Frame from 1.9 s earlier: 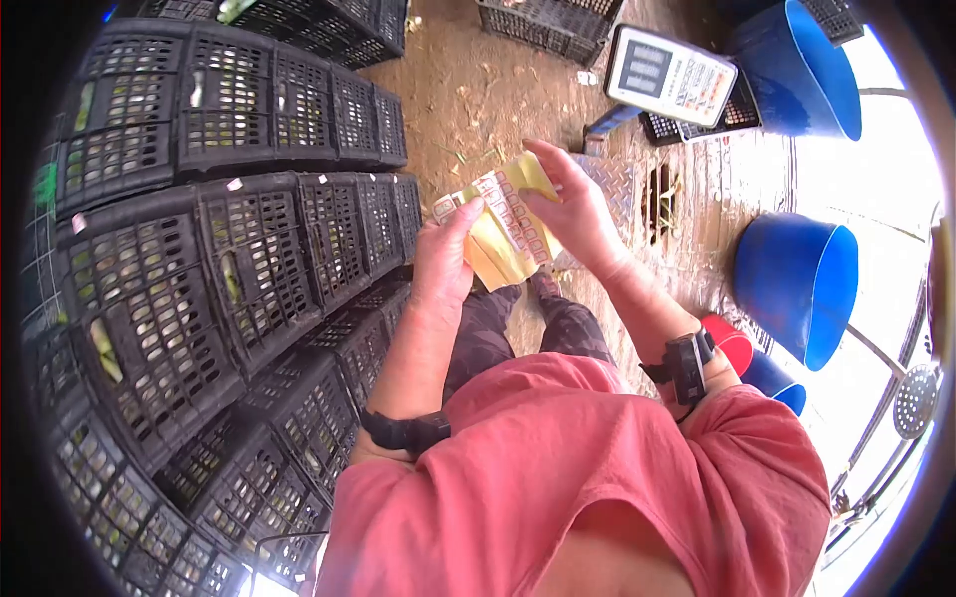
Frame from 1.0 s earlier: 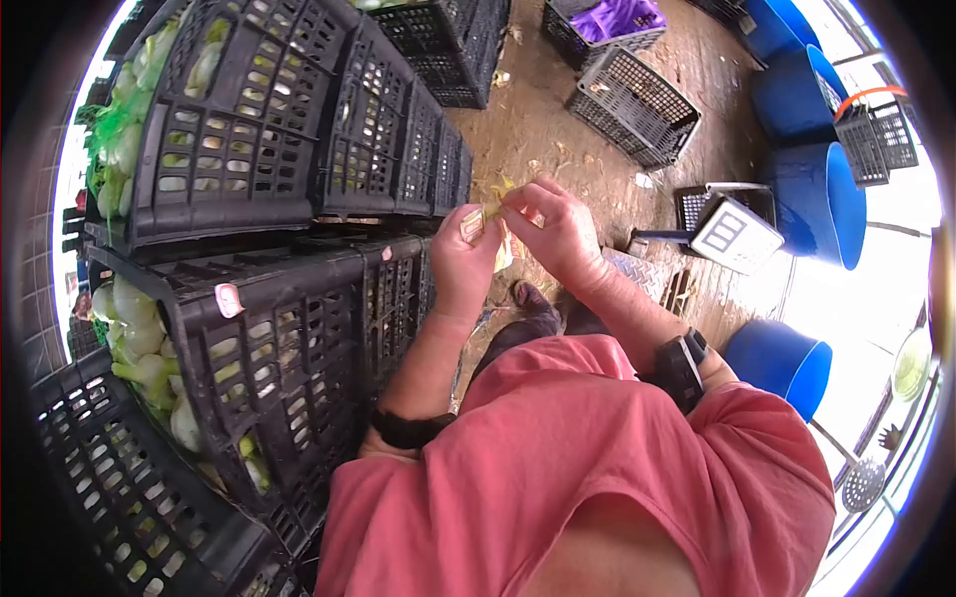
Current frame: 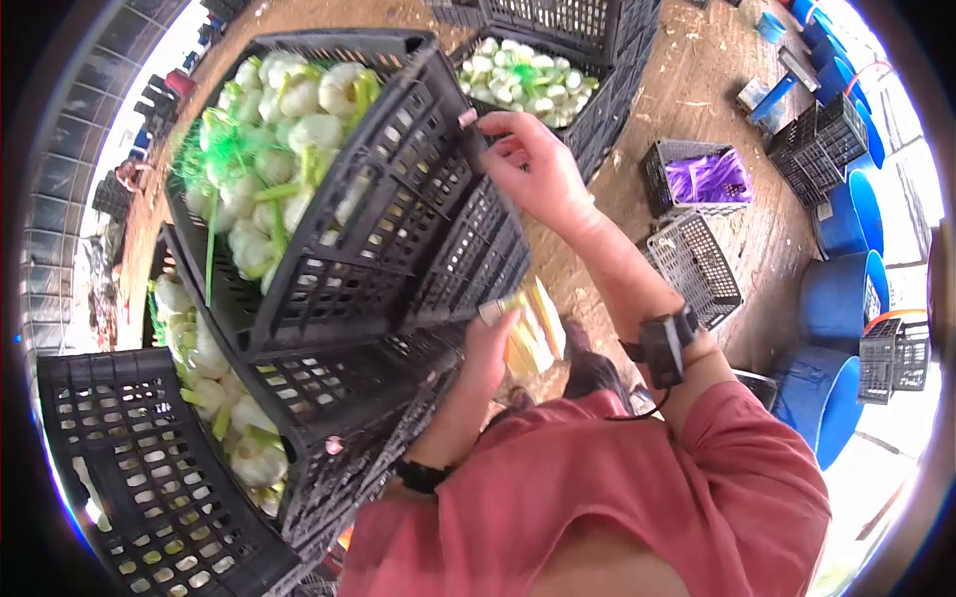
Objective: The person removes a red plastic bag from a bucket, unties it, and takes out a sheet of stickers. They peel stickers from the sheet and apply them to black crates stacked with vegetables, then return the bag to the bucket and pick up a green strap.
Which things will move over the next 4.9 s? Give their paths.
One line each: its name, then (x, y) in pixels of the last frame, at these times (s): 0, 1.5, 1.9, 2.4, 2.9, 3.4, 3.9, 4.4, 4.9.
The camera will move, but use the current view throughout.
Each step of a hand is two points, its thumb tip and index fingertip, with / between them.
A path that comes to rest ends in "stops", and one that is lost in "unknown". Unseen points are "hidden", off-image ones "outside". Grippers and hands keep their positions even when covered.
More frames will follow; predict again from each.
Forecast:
yellow sticker sheet: (530, 328) (543, 308) (534, 319) (513, 313) (538, 324) (549, 342) (549, 318) (526, 313) (520, 313)
small red-and-white sticker: hidden hidden (543, 284) (519, 228) (494, 173) stops
left hand: (514, 311)/(516, 306) (546, 321)/(538, 316) (520, 303)/(519, 291) (494, 307)/(491, 298) (523, 312)/(524, 301) (544, 337)/(542, 323) (553, 332)/(550, 322) (518, 307)/(515, 300) (512, 308)/(507, 300)
right hand: (489, 156)/(488, 128) (557, 318)/(559, 312) (556, 281)/(549, 283) (501, 180)/(507, 177) (544, 304)/(536, 286) (573, 330)/(575, 312) (565, 328)/(567, 323) (553, 210)/(553, 213) (518, 217)/(519, 215)

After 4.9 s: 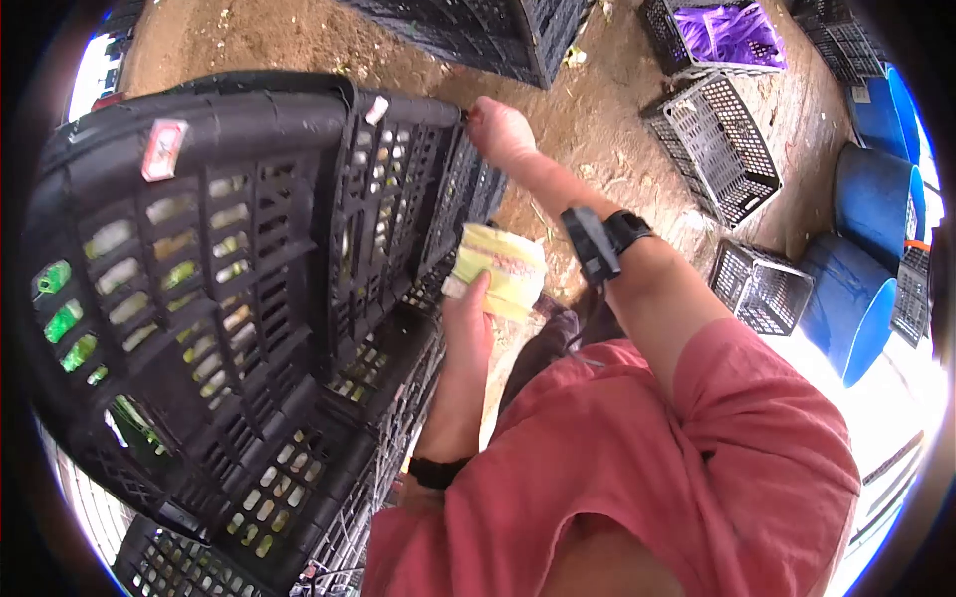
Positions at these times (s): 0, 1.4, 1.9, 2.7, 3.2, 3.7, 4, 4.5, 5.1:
yellow sticker sheet: (499, 272) (520, 267) (509, 246) (522, 217) (527, 215) (519, 234) (522, 242) (526, 247) (534, 226)
small red-and-white sticker: hidden hidden hidden hidden (544, 218) (531, 151) (524, 140) (513, 139) hidden
left hand: (486, 272)/(479, 253) (535, 285)/(532, 276) (509, 253)/(500, 242) (528, 224)/(524, 216) (536, 223)/(535, 215) (519, 238)/(514, 232) (522, 244)/(518, 242) (526, 249)/(523, 250) (537, 233)/(537, 227)
right hand: (474, 122)/(476, 117) (555, 273)/(558, 267) (529, 133)/(529, 135) (552, 218)/(553, 212) (550, 220)/(549, 218) (535, 151)/(533, 151) (525, 139)/(524, 142) (512, 136)/(515, 139) (555, 214)/(541, 218)

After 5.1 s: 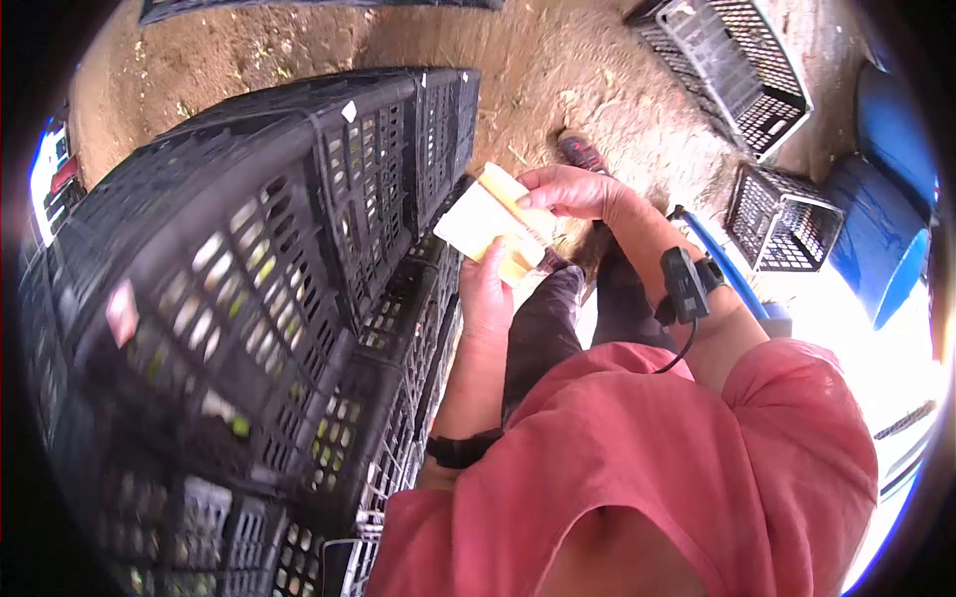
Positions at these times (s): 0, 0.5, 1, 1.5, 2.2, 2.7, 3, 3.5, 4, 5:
yellow sticker sheet: (494, 222) (489, 360) (452, 444) (519, 426) (488, 495) (476, 481) (454, 480) (415, 454) (412, 429) hidden
left hand: (498, 237)/(499, 221) (490, 386)/(492, 362) (461, 441)/(456, 416) (507, 420)/(505, 411) (486, 496)/(485, 486) (481, 484)/(482, 472) (495, 484)/(496, 476) (451, 460)/(452, 455) (425, 430)/(422, 433) (424, 442)/(426, 440)
right hand: (521, 203)/(505, 203) (498, 341)/(494, 316) (466, 463)/(456, 452) (481, 416)/(474, 402) (484, 503)/(482, 494) (473, 486)/(475, 480) (452, 483)/(452, 478) (413, 455)/(413, 452) (411, 431)/(412, 429) (427, 424)/(431, 423)

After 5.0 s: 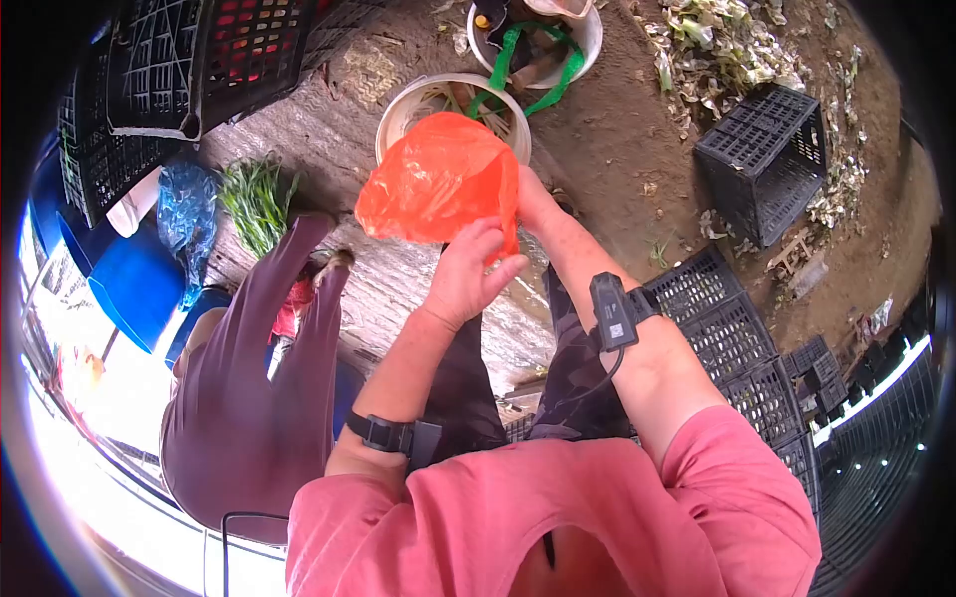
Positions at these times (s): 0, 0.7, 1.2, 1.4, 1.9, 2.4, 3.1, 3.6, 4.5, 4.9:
red-orange plastic bag: (441, 182) (447, 212) (468, 211) (467, 218) (488, 157) (486, 137) (480, 138) (472, 174) (433, 206) (426, 210)
green mesh strap: (481, 101) (481, 101) (481, 101) (481, 101) (535, 187) (569, 288) (568, 324) (808, 205) hidden hidden
left hand: (518, 260)/(506, 243) (442, 237)/(443, 215) (452, 225)/(456, 209) (446, 241)/(453, 228) (469, 175)/(474, 164) (504, 133)/(503, 116) (515, 158)/(496, 118) (458, 211)/(459, 190) (423, 256)/(417, 241) (421, 255)/(414, 241)
right hand: (489, 167)/(473, 166) (462, 241)/(467, 204) (469, 218)/(468, 207) (465, 145)/(463, 139) (593, 190)/(575, 202) (643, 357)/(639, 389) (633, 366)/(635, 388) (846, 209)/(848, 198) (477, 106)/(481, 99) (446, 102)/(454, 98)

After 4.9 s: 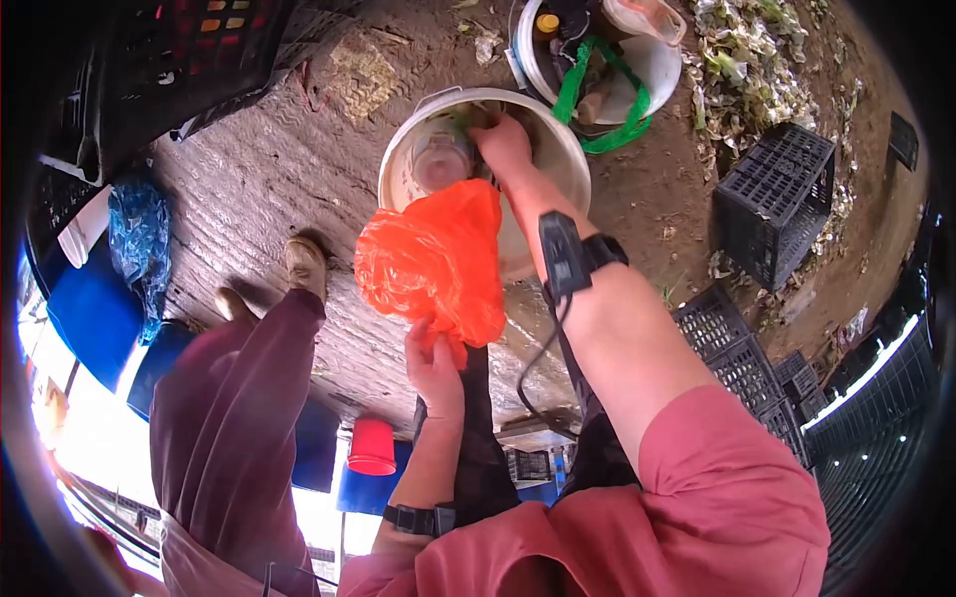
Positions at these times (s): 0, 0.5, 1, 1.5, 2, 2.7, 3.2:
red-orange plastic bag: (433, 264) (428, 248) (491, 193) (517, 193) (512, 202) stops
green mesh strap: (603, 93) (603, 93) (603, 93) (619, 121) (626, 125) (901, 318) (844, 274)
thin green vegetable stalk: hidden (481, 214) (589, 186) stops
left hand: (439, 334)/(428, 314) (450, 320)/(441, 298) (508, 195)/(500, 172) (557, 243)/(561, 208) (634, 184)/(623, 156) (678, 411)/(707, 381) (668, 437)/(685, 412)
right hand: (467, 126)/(473, 120) (500, 195)/(514, 169) (634, 155)/(641, 140) (630, 143)/(626, 125) (631, 159)/(628, 149) (893, 346)/(890, 339) (827, 275)/(824, 276)

